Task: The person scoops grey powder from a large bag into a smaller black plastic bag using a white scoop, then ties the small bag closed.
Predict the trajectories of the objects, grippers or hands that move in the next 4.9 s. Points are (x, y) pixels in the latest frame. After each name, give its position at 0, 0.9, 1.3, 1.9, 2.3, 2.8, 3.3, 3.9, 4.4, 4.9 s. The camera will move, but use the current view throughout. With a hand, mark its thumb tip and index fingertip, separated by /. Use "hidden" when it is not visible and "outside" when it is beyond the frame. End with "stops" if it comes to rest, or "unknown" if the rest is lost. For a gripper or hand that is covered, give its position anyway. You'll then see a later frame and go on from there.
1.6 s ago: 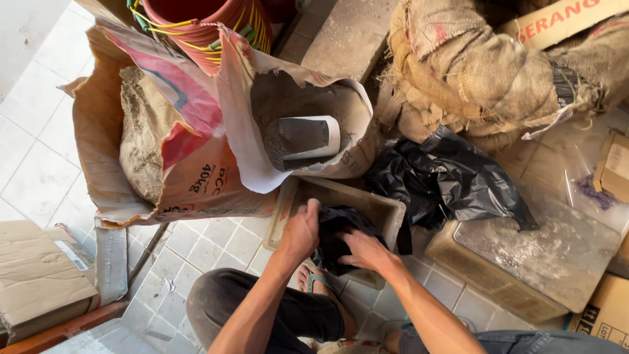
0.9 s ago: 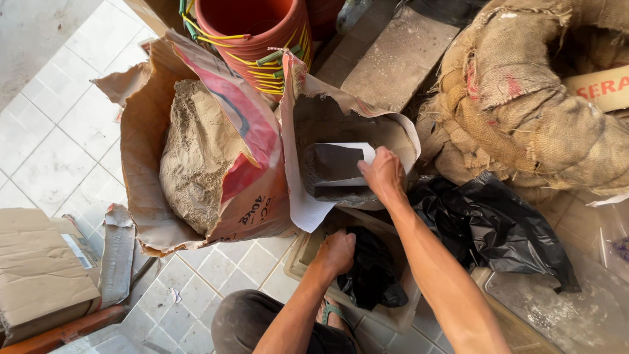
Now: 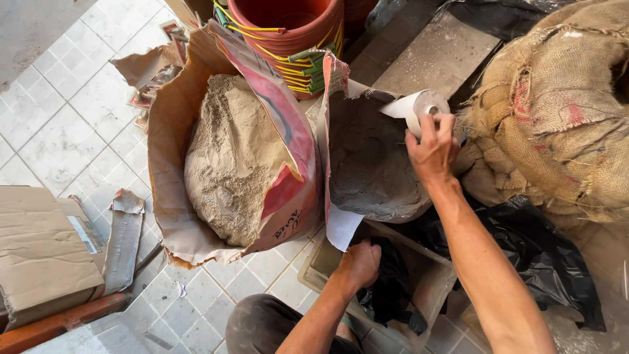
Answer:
white plastic scoop: (415, 111) (365, 152) (366, 173) (412, 190) (437, 262) (373, 271) (405, 263) (464, 175) (432, 146) (405, 163)
small black plastic bag: (388, 285) (386, 283) (383, 278) (381, 268) (379, 269) (365, 263) (362, 258) (374, 264) stops
left hand: (370, 262)/(371, 260) (361, 264)/(362, 257) (358, 259)/(364, 252) (359, 252)/(365, 237) (354, 256)/(363, 239) (344, 256)/(360, 243) (336, 247)/(342, 238) (365, 255)/(358, 255) (370, 245)/(364, 241) (361, 248)/(351, 251)
right hand: (411, 130)/(421, 125) (382, 160)/(382, 138) (385, 176)/(389, 167) (443, 200)/(445, 190) (470, 275)/(472, 260) (373, 282)/(386, 273) (386, 281)/(403, 269) (460, 189)/(502, 170) (428, 153)/(439, 135) (401, 169)/(415, 159)

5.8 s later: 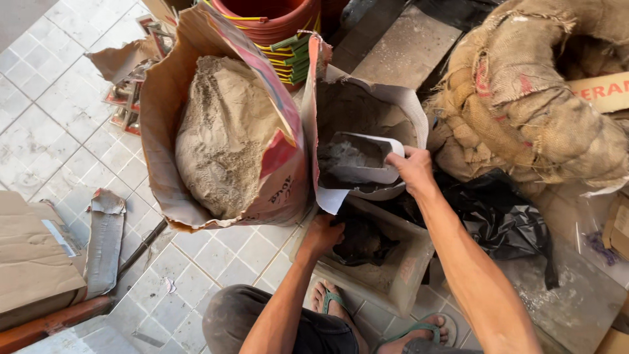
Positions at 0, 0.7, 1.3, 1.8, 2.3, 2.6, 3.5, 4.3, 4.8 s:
white plastic scoop: (366, 159) (400, 244) (354, 231) (383, 236) (398, 136) (370, 125) (351, 166) (371, 167) (411, 229)
small black plastic bag: (360, 240) (351, 241) (347, 234) (349, 232) (361, 237) (359, 237) (361, 237) (362, 235) (355, 237)
left hand: (342, 225)/(342, 229) (336, 224)/(338, 225) (335, 219)/(336, 222) (334, 218)/(328, 220) (341, 216)/(331, 218) (339, 215)/(332, 218) (345, 216)/(342, 218) (340, 214)/(334, 218) (334, 214)/(337, 223)
right hand: (388, 158)/(391, 153) (416, 251)/(425, 241) (343, 253)/(354, 235) (390, 251)/(413, 236) (403, 146)/(425, 126) (368, 140)/(374, 118) (363, 165)/(366, 151) (401, 170)/(403, 160) (441, 238)/(446, 226)

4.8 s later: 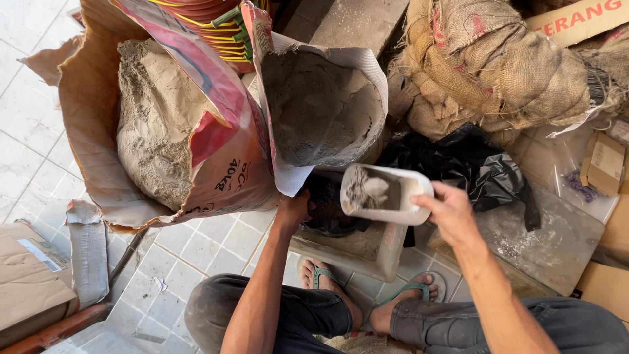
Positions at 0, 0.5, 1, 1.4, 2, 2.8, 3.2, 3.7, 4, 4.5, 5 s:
white plastic scoop: (385, 194) (330, 206) (342, 205) (378, 163) (313, 106) (313, 106) (313, 106) (315, 105) (331, 82) (306, 115) (314, 140)
small black plastic bag: (331, 209) (324, 206) (320, 209) (332, 208) (334, 207) (331, 212) (345, 209) (344, 206) stops
left hand: (308, 190)/(312, 198) (308, 189)/(303, 191) (309, 189)/(296, 192) (309, 190)/(298, 192) (306, 190)/(300, 194) (292, 197)/(298, 209) (317, 199)/(317, 204) (325, 191)/(326, 199) (327, 191)/(326, 201) (325, 189)/(328, 205) (321, 188)/(324, 203)
right hand: (412, 198)/(417, 186) (327, 218)/(340, 205) (333, 224)/(347, 207) (393, 178)/(418, 167) (346, 220)/(370, 207) (377, 207)/(369, 210) (385, 196)/(397, 190) (327, 116)/(344, 120) (340, 91)/(350, 84) (322, 116)/(322, 98) (330, 130)/(338, 116)

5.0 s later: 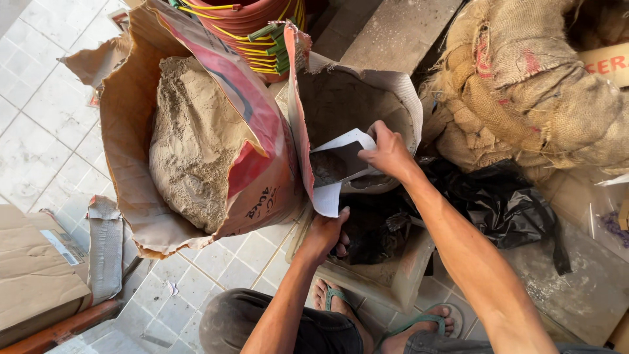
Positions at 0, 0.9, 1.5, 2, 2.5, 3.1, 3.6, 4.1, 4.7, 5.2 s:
white plastic scoop: (342, 158) (385, 209) (373, 219) (399, 169) (346, 126) stops
small black plastic bag: (374, 230) (367, 238) (373, 239) (372, 237) (374, 239) (383, 244) (383, 250) (462, 282) outside outside
crumpled bunch of black plastic bags: (491, 205) (491, 205) (491, 205) (491, 205) (491, 205) (468, 197) (450, 193) stops
left hand: (348, 211)/(348, 225) (317, 205)/(331, 219) (318, 205)/(333, 217) (327, 207)/(336, 219) (340, 208)/(346, 224) (357, 209)/(355, 224) (363, 211)/(360, 226) (454, 256)/(441, 271) outside outside
right hand: (362, 152)/(371, 139) (420, 220)/(429, 210) (373, 242)/(371, 239) (415, 200)/(449, 188) (402, 248)/(418, 236) (499, 204)/(501, 203) (427, 230)/(428, 236) (476, 286)/(484, 300) outside outside

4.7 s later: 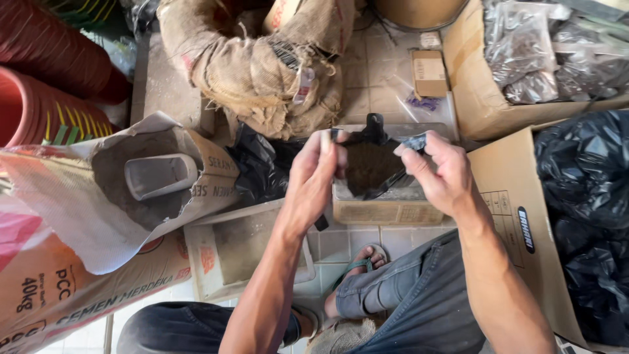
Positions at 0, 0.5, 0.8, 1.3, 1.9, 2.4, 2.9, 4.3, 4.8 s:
white plastic scoop: (160, 176) (160, 176) (160, 176) (160, 176) (160, 176) (160, 176) (160, 176) (214, 243) (234, 247)
small black plastic bag: (371, 164) (424, 151) (411, 151) (412, 150) (396, 149) (225, 245) (218, 253) (227, 251) (219, 257)
left hand: (331, 141)/(351, 141) (405, 132)/(396, 140) (391, 145)/(379, 148) (392, 138)/(376, 139) (347, 127)/(350, 143) (146, 230)/(182, 237) (155, 257)/(190, 260) (156, 256)/(190, 251) (163, 253)/(197, 252)
right hand: (405, 155)/(407, 162) (459, 140)/(461, 143) (443, 146)/(453, 145) (438, 143)/(462, 140) (450, 135)/(452, 148) (278, 236)/(272, 228) (212, 207)/(218, 191) (234, 245)/(233, 238) (245, 248)/(253, 239)

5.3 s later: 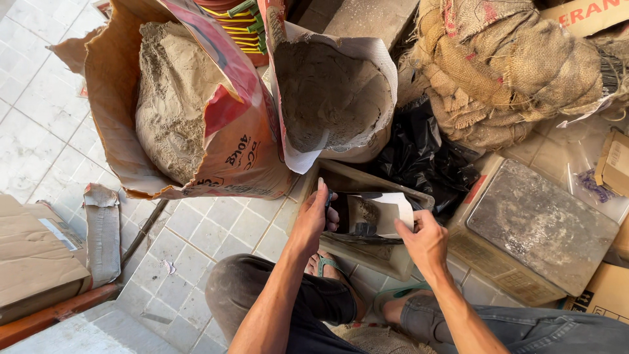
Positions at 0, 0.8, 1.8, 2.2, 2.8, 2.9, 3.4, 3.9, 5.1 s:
white plastic scoop: (378, 214) (391, 144) (337, 111) stops
small black plastic bag: (369, 218) (375, 215) (362, 220) (370, 248) (383, 260) (377, 255) (368, 237) (355, 237) (357, 225)
left hand: (323, 182)/(336, 198) (320, 180)/(335, 197) (330, 215)/(322, 228) (394, 209)/(402, 226) (420, 228)/(379, 253) (414, 234)/(369, 244) (370, 230)/(366, 228) (361, 215)/(353, 213) (335, 176)/(338, 182)
right hand: (398, 223)/(410, 223) (419, 153)/(434, 154) (401, 231)/(404, 231) (366, 268)/(377, 267) (409, 236)/(385, 213) (401, 232)/(384, 240) (368, 207)/(367, 218) (359, 234)/(360, 230) (384, 264)/(388, 265)

